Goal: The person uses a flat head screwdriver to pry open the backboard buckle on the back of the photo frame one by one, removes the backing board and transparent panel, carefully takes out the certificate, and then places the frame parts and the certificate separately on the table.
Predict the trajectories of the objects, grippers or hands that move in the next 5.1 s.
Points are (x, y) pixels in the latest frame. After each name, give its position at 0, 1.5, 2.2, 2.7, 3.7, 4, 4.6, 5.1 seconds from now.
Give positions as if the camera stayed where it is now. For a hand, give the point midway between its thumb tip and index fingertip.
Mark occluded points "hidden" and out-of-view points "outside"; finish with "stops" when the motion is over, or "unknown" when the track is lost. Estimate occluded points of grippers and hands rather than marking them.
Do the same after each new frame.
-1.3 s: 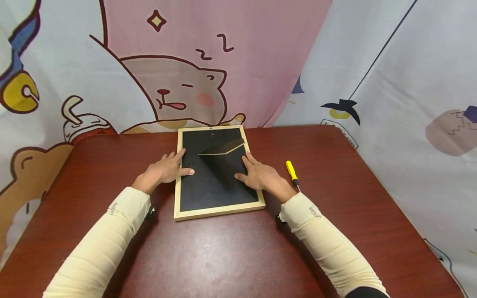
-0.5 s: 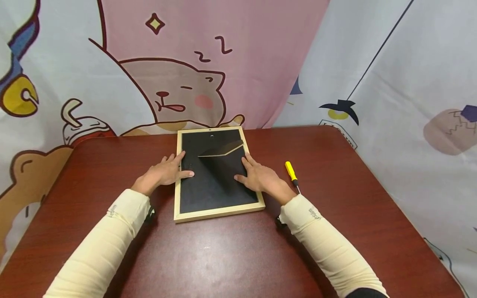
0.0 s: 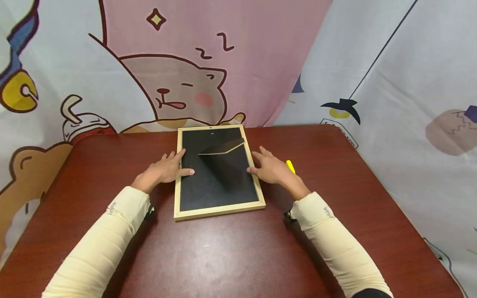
yellow-handled screwdriver: (291, 167) (291, 167) (291, 167) (291, 167) (291, 167) (294, 171) (297, 187) (321, 224)
right hand: (256, 161) (293, 167) (294, 165) (294, 165) (295, 167) (295, 166) (293, 167) (288, 175)

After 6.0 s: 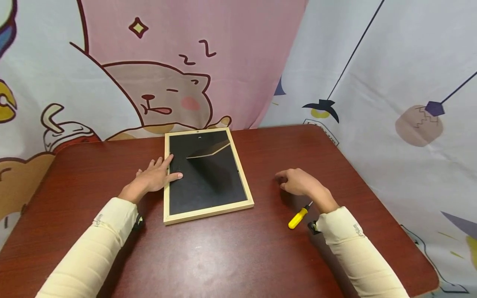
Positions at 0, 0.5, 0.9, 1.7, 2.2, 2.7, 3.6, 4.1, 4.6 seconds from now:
yellow-handled screwdriver: (300, 215) (300, 215) (303, 219) (285, 189) (280, 175) (286, 159) (298, 158) (293, 152) (269, 153)
right hand: (284, 181) (299, 196) (302, 210) (289, 190) (286, 174) (287, 158) (288, 154) (285, 151) (275, 143)

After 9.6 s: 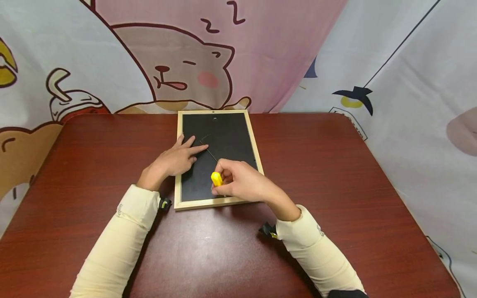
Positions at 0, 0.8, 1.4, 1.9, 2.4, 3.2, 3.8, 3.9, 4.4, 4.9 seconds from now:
yellow-handled screwdriver: (218, 181) (282, 134) (298, 130) stops
left hand: (206, 152) (209, 154) (240, 186) (239, 180) (239, 182) (237, 190) (233, 191) (233, 191) (258, 194) (267, 202)
right hand: (220, 189) (284, 127) (302, 122) (303, 123) (302, 124) (304, 124) (308, 124) (308, 124) (305, 125) (304, 125)

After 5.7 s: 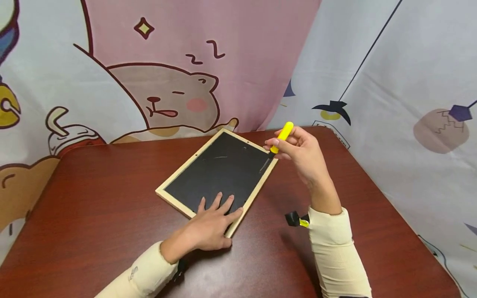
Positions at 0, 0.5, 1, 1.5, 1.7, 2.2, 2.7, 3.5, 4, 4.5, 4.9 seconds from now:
wooden photo frame with black backing: (218, 175) (241, 174) stops
yellow-handled screwdriver: (277, 146) (279, 146) (270, 150) (236, 170) stops
left hand: (243, 225) (223, 214) (216, 208) (213, 204) (213, 204) (217, 204) stops
right hand: (279, 139) (283, 139) (270, 143) (236, 165) (235, 164) (235, 166) (232, 166) (233, 164) (233, 165) (232, 168) (233, 169)

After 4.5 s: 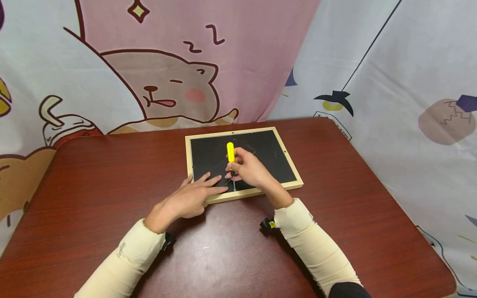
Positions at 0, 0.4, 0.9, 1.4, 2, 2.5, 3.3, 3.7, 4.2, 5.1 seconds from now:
yellow-handled screwdriver: (233, 164) (233, 164) (233, 164) (234, 163) (233, 165) (231, 166) (231, 172) (231, 178) (231, 182) (232, 182)
right hand: (232, 160) (233, 161) (233, 160) (234, 160) (233, 161) (232, 165) (234, 180) (236, 186) (238, 191) (239, 191)

